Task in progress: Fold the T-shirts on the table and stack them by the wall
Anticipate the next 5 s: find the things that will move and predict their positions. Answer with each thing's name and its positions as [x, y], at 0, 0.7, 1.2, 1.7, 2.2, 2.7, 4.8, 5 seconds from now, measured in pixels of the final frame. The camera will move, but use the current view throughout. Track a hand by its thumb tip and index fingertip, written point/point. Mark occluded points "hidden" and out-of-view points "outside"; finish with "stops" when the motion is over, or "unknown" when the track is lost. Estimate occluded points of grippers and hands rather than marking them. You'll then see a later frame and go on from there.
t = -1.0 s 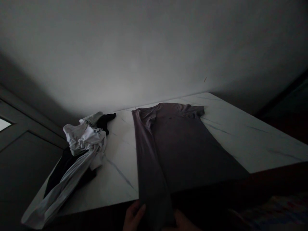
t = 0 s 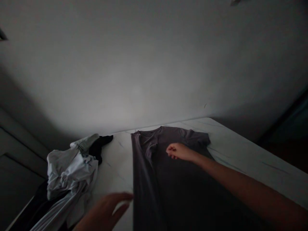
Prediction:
dark gray T-shirt: [178, 178] [170, 164] [169, 163] [170, 165] [170, 174] [172, 178] [169, 168] [170, 167]
left hand: [130, 185]/[135, 179] [133, 133]/[133, 132] [135, 133]/[134, 133] [137, 135]/[136, 130] [143, 145]/[140, 140] [144, 146]/[141, 140] [146, 138]/[146, 134] [152, 135]/[153, 133]
right hand: [166, 152]/[167, 154] [150, 135]/[151, 135] [157, 133]/[157, 133] [156, 137]/[157, 138] [155, 139]/[154, 137] [151, 142]/[151, 143] unknown

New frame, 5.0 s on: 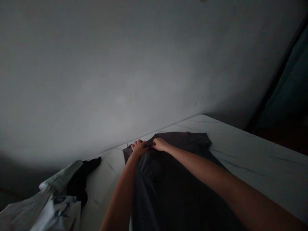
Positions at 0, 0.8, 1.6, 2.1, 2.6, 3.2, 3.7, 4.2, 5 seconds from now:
dark gray T-shirt: [175, 185] [175, 186] [176, 189] [185, 199] [187, 200] [183, 196] [178, 184] [176, 180] [172, 177]
left hand: [147, 148]/[148, 146] [149, 147]/[149, 143] [132, 151]/[129, 145] [161, 188]/[156, 179] [151, 187]/[153, 183] [130, 167]/[129, 163] [128, 152]/[129, 151] [130, 149]/[129, 149] [129, 148]/[130, 145]

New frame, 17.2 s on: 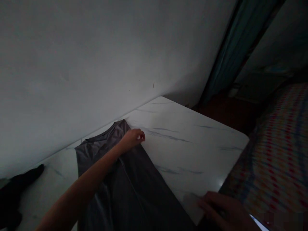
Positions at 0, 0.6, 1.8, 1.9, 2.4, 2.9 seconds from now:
dark gray T-shirt: [120, 186] [121, 212] [119, 195] [119, 191] stops
left hand: [141, 138]/[142, 138] outside/[137, 211] unknown

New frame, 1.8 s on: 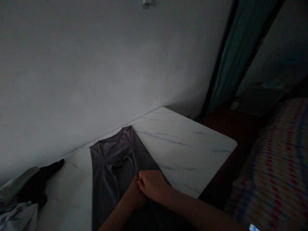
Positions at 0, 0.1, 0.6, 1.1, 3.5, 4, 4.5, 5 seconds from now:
dark gray T-shirt: [126, 184] [126, 182] [126, 181] [126, 181] [133, 193] [133, 188] [125, 177] [124, 175]
right hand: [140, 180]/[140, 180] [139, 181]/[140, 180] [140, 186]/[141, 185] [142, 162]/[139, 153] [133, 165]/[131, 154] [124, 165]/[123, 155] [123, 164]/[120, 162] [125, 158]/[122, 159]

